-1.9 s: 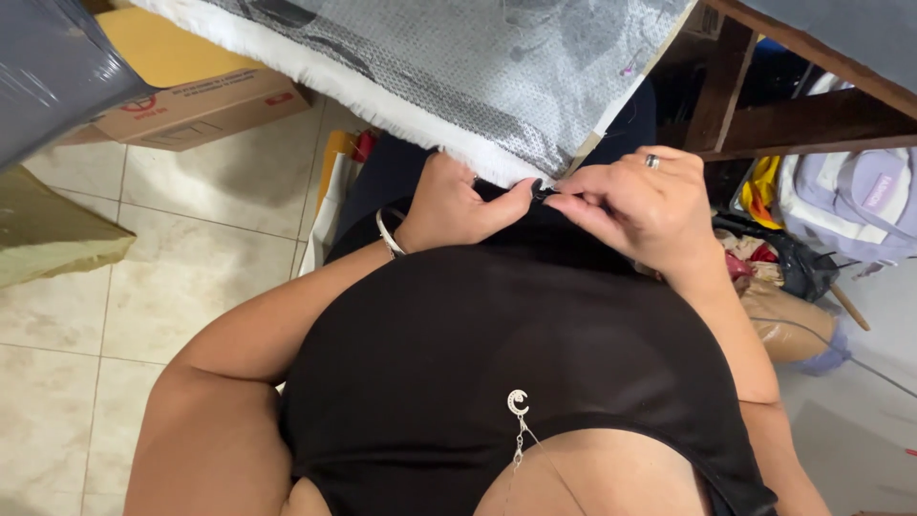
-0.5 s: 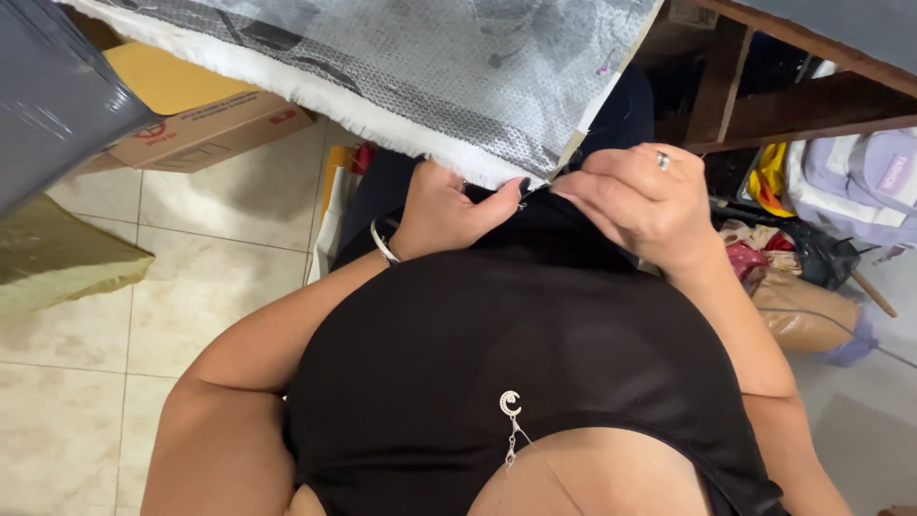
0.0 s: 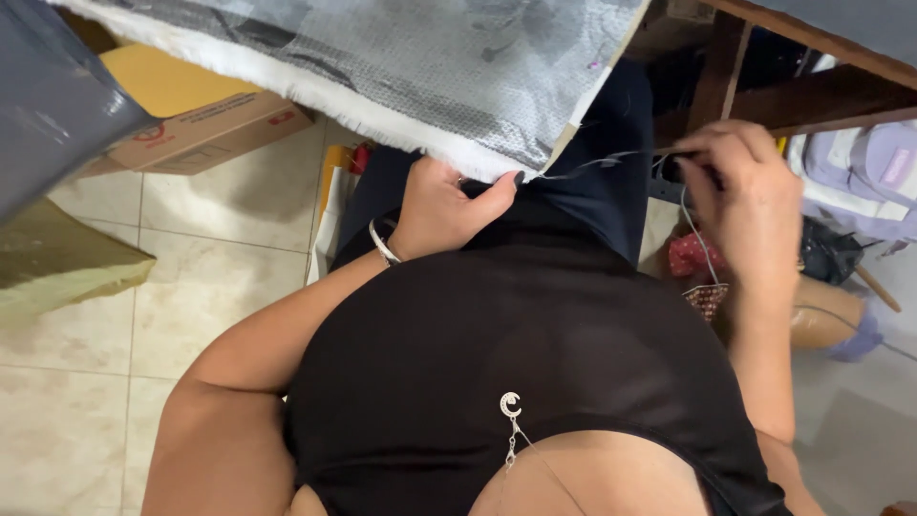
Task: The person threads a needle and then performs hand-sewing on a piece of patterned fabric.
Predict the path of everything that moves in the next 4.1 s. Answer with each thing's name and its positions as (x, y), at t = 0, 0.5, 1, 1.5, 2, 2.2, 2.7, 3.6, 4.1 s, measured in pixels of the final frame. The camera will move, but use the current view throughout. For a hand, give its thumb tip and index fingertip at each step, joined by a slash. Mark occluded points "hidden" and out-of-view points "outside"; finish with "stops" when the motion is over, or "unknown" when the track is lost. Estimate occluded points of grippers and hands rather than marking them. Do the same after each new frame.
blue and grey patterned fabric: (444, 60) (434, 50) (422, 43) (407, 23) (420, 29) (412, 28) (410, 36) (412, 35) (423, 52)
thin white thread: (616, 156) (543, 172) (617, 179) (540, 185) (565, 218) (534, 234) (539, 236) (548, 193) (565, 215)
left hand: (512, 174)/(501, 186) (516, 177)/(492, 164) (501, 172)/(480, 187) (527, 168)/(514, 169) (558, 196)/(559, 187) (542, 198)/(543, 191) (535, 208)/(537, 197) (477, 176)/(486, 179) (437, 222)/(443, 230)
right hand: (683, 166)/(687, 155) (554, 173)/(560, 180) (730, 192)/(727, 177) (538, 181)/(540, 171) (584, 242)/(573, 244) (560, 237)/(555, 236) (537, 190)/(539, 194) (611, 194)/(595, 201) (697, 211)/(683, 218)

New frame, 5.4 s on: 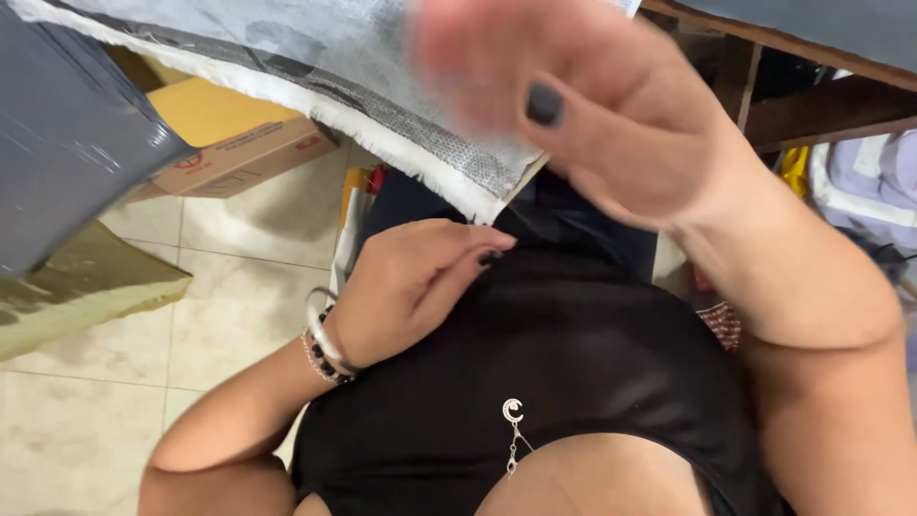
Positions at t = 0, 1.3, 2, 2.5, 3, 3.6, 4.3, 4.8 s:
blue and grey patterned fabric: (358, 60) outside (408, 11) (416, 16) (411, 19) (420, 19) (417, 17) (410, 32)
thin white thread: (494, 229) hidden hidden hidden hidden (469, 175) (528, 205) (522, 182)
left hand: (483, 256)/(509, 243) (390, 154)/(393, 139) (440, 133)/(456, 129) (444, 136)/(460, 132) (440, 131)/(456, 135) (446, 128)/(462, 136) (445, 131)/(458, 144) (460, 146)/(472, 158)
right hand: (524, 124)/(484, 74) (488, 103)/(499, 119) (468, 138)/(477, 127) (472, 148)/(487, 147) (492, 162)/(504, 144) (480, 198)/(486, 197) (592, 272)/(588, 268) (624, 212)/(623, 194)

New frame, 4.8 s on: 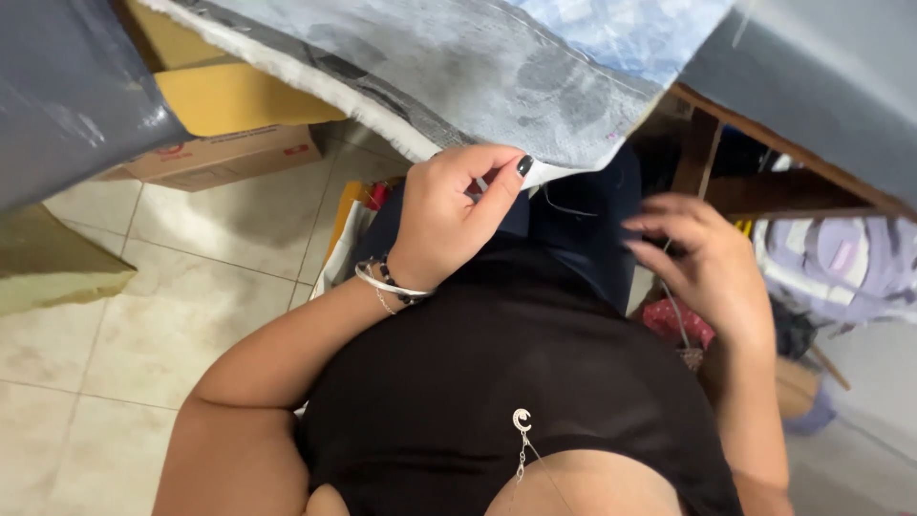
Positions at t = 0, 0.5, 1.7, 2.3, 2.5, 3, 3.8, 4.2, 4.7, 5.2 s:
blue and grey patterned fabric: (487, 60) (475, 65) (481, 73) (483, 69) (485, 65) (480, 66) (481, 61) (482, 62) (467, 40) (462, 43)
thin white thread: (566, 208) (540, 179) hidden hidden (542, 186) (539, 181) (541, 181) (550, 179) (541, 170) (619, 187)
right hand: (630, 249)/(630, 233) (534, 188)/(549, 181) (546, 202)/(558, 198) (539, 184)/(550, 182) (544, 187)/(552, 185) (541, 183)/(552, 185) (542, 188)/(550, 188) (597, 209)/(620, 216) (540, 179)/(540, 174) (773, 197)/(780, 185)

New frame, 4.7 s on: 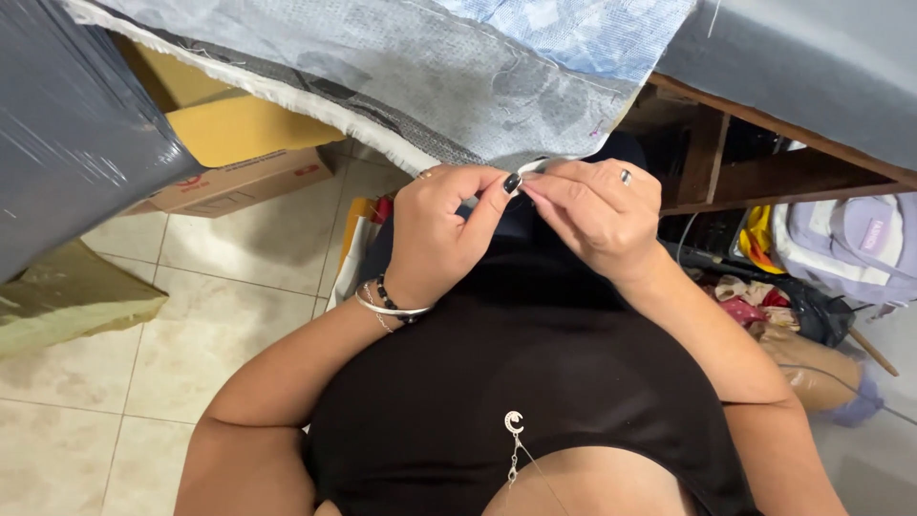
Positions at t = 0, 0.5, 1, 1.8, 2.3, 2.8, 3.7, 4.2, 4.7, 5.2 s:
blue and grey patterned fabric: (437, 60) (432, 64) (428, 48) (449, 61) (464, 56) (689, 15) stops
thin white thread: (527, 176) (618, 185) (594, 190) (543, 201) (581, 221) (707, 233) (871, 218) (784, 221) (769, 229) (716, 221)
left hand: (508, 181)/(510, 189) (510, 185)/(509, 192) (508, 180)/(510, 192) (519, 186)/(520, 188) (536, 204)/(539, 200) (667, 236)/(657, 231) (848, 197)/(824, 211) (863, 179)/(834, 190) (715, 224)/(700, 211) (607, 271)/(604, 235)
right hand: (527, 185)/(528, 180) (777, 184)/(783, 172) (539, 179)/(538, 176) (634, 212)/(625, 190) (621, 228)/(604, 259) (769, 238)/(731, 265) outside/(861, 253) outside/(881, 241) outside/(897, 229) outside/(893, 224)

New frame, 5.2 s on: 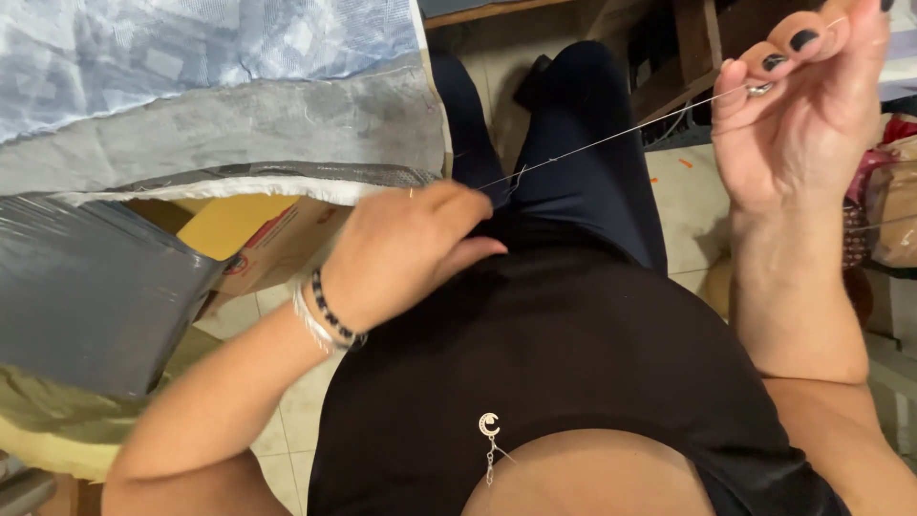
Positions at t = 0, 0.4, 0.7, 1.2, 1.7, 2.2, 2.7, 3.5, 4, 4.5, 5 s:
blue and grey patterned fabric: (229, 86) (229, 86) (207, 124) (155, 162) (97, 176) (74, 217) (84, 216) (100, 192) (166, 159) (187, 153) outside
thin white thread: (595, 143) (571, 164) (500, 191) (479, 241) (398, 288) (333, 280) (370, 260) (419, 232) (411, 219) (413, 209) (392, 286)
left hand: (502, 242)/(474, 212) (521, 246)/(540, 232) (382, 319)/(380, 298) (388, 320)/(416, 320) (409, 346)/(414, 336) (324, 324)/(350, 317) (359, 321)/(374, 331) (249, 283)/(272, 290) (313, 243)/(322, 261) (293, 256)/(322, 268) (422, 327)/(436, 287)
right hand: (871, 18)/(827, 43) outside/(810, 61) (629, 122)/(643, 118) (593, 270)/(586, 272) (323, 139)/(326, 145) (409, 295)/(368, 286) (401, 301)/(408, 291) (615, 75)/(597, 145) (478, 197)/(493, 188) (460, 196)/(462, 197) (436, 339)/(421, 337)

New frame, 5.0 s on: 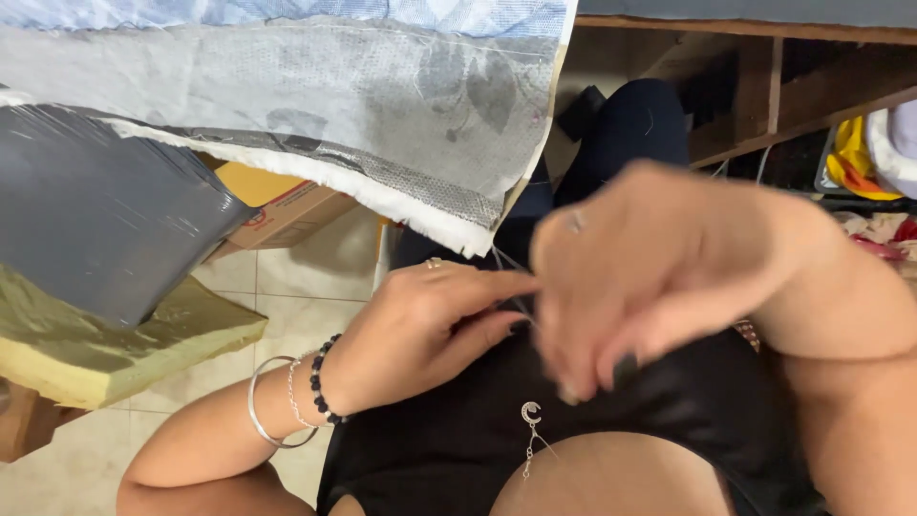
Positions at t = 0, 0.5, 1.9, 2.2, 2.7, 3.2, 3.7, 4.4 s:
blue and grey patterned fabric: (337, 86) (346, 94) (359, 98) (364, 96) (366, 96) (362, 86) (282, 3) outside
thin white thread: (510, 265) (421, 231) (533, 243) (489, 224) (549, 201) (535, 200) hidden hidden
left hand: (511, 314)/(534, 278) (423, 271)/(451, 282) (441, 270)/(455, 249) (406, 254)/(411, 250) (396, 255)/(404, 249) (462, 224)/(467, 209) (512, 209)/(508, 183) outside
right hand: (595, 323)/(553, 320) (493, 255)/(453, 246) (690, 190)/(687, 207) (538, 224)/(564, 214) (573, 193)/(614, 211) (556, 204)/(564, 220) (563, 198)/(580, 213) (527, 81)/(523, 72)

